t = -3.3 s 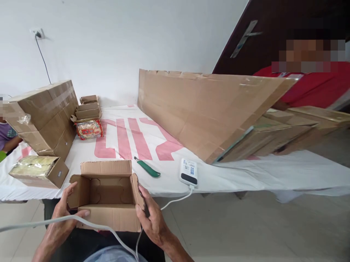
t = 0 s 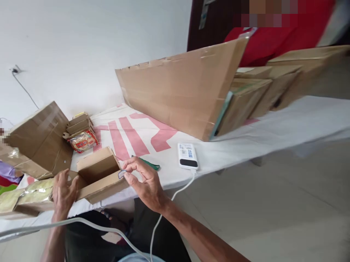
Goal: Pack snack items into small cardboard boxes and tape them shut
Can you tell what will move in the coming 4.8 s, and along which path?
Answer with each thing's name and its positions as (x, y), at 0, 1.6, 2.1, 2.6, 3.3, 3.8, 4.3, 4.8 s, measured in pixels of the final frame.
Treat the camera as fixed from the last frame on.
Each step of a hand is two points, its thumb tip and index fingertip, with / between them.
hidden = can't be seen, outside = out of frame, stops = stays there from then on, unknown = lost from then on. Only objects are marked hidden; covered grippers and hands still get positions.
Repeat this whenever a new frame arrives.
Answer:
small open cardboard box: (100, 176) (98, 180) (98, 179) (103, 180) (114, 169) (117, 168) (119, 166) (119, 166)
left hand: (75, 175)/(71, 171) (15, 172)/(15, 174) (21, 164)/(19, 169) (21, 170)/(20, 170) (80, 182)/(82, 179) (97, 182)/(96, 176) (96, 178)/(99, 177) (94, 177)/(97, 180)
right hand: (127, 173)/(127, 176) (112, 190)/(110, 191) (110, 197)/(108, 189) (122, 179)/(115, 183) (134, 175)/(129, 172) (142, 177)/(133, 174) (145, 177)/(135, 172) (148, 178)/(136, 172)

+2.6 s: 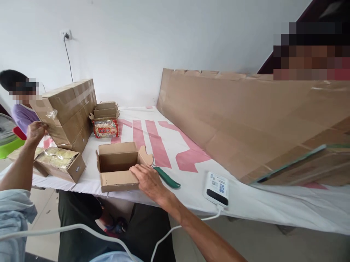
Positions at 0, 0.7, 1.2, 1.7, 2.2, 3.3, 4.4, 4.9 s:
small open cardboard box: (120, 168) (134, 163) (136, 162) (138, 162) (138, 162) (135, 160) (126, 167) (125, 166)
small white and blue sticker: hidden (117, 161) (118, 164) (120, 163) (120, 163) (98, 157) hidden hidden
left hand: (47, 127)/(46, 126) (99, 160)/(101, 158) (118, 168)/(118, 162) (118, 164)/(121, 164) (116, 162)/(118, 166) (98, 156)/(95, 157) unknown
right hand: (140, 175)/(131, 176) (154, 177)/(149, 172) (162, 183)/(153, 175) (165, 184)/(155, 175) (166, 186)/(156, 175) (158, 176)/(145, 168) (151, 178)/(135, 171) (152, 178)/(135, 170)

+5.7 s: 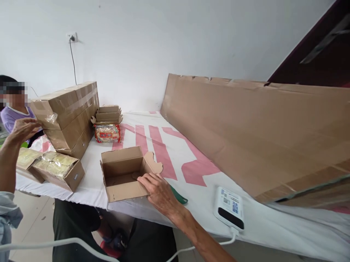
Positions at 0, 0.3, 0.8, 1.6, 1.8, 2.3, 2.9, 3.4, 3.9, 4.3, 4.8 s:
small open cardboard box: (126, 175) (123, 174) (114, 169) (110, 151) (109, 141) (108, 133) (107, 137) stops
green utility knife: (178, 195) (178, 195) (178, 195) (178, 195) (173, 190) (166, 182) (167, 185) (166, 180) (139, 174) (114, 173) (140, 158)
small cardboard box with yellowish tape: (59, 170) (59, 170) (59, 170) (59, 170) (59, 170) (59, 170) (59, 170) (55, 175) (73, 180) (88, 184) (110, 177)
right hand: (152, 189)/(138, 184) (148, 188)/(136, 186) (128, 175)/(125, 178) (124, 171)/(121, 162) (153, 175)/(152, 169) (165, 186)/(168, 185) (167, 187)/(168, 188) (166, 181)/(166, 184) (139, 175)/(136, 178) (117, 174)/(112, 176) (142, 157)/(139, 160)

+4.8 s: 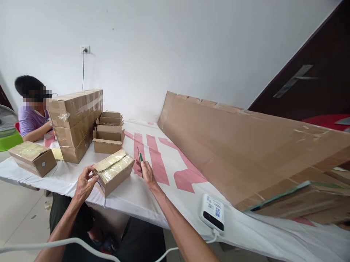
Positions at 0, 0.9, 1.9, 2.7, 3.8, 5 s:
green utility knife: (141, 158) (140, 175) (127, 174) (110, 168) (129, 166) hidden
small cardboard box with yellowish tape: (114, 172) (114, 178) (114, 180) (114, 181) (117, 179) (120, 177)
left hand: (98, 174)/(95, 170) (94, 172)/(100, 167) (100, 178)/(104, 170) (100, 181)/(105, 170) (98, 179)/(103, 171) (102, 187)/(102, 158)
right hand: (142, 159)/(138, 162) (142, 180)/(138, 180) (131, 175)/(128, 175) (110, 167)/(113, 169) (127, 166)/(130, 167) (146, 178)/(144, 172)

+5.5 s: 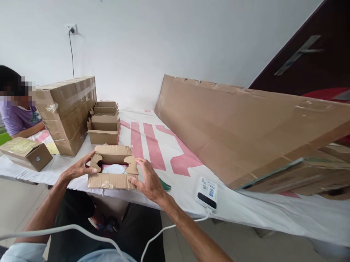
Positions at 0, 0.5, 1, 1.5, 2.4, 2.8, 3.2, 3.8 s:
left hand: (97, 170)/(99, 151) (93, 186)/(95, 173) (92, 188)/(93, 184) (88, 182)/(91, 181) (85, 181)/(93, 182) (88, 177)/(92, 182) (93, 175)/(95, 183) (105, 170)/(107, 173)
right hand: (130, 177)/(131, 163) (114, 187)/(112, 179) (108, 184)/(110, 185) (97, 181)/(99, 182) (98, 177)/(101, 182) (100, 174)/(104, 179) (109, 178)/(114, 180) (119, 175)/(121, 176)

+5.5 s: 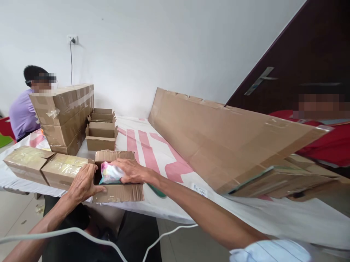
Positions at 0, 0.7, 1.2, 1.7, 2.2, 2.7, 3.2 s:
small cardboard box with yellowish tape: (118, 178) (130, 180) stops
white, teal and pink soft packet: hidden (121, 157) (107, 137) (107, 133) (107, 133) (108, 132) (111, 122)
left hand: (105, 186)/(98, 174) (110, 163)/(113, 142) (98, 145)/(101, 135) (102, 140)/(101, 130) (102, 139)/(101, 131) (102, 137)/(102, 131) (103, 127)/(104, 118)

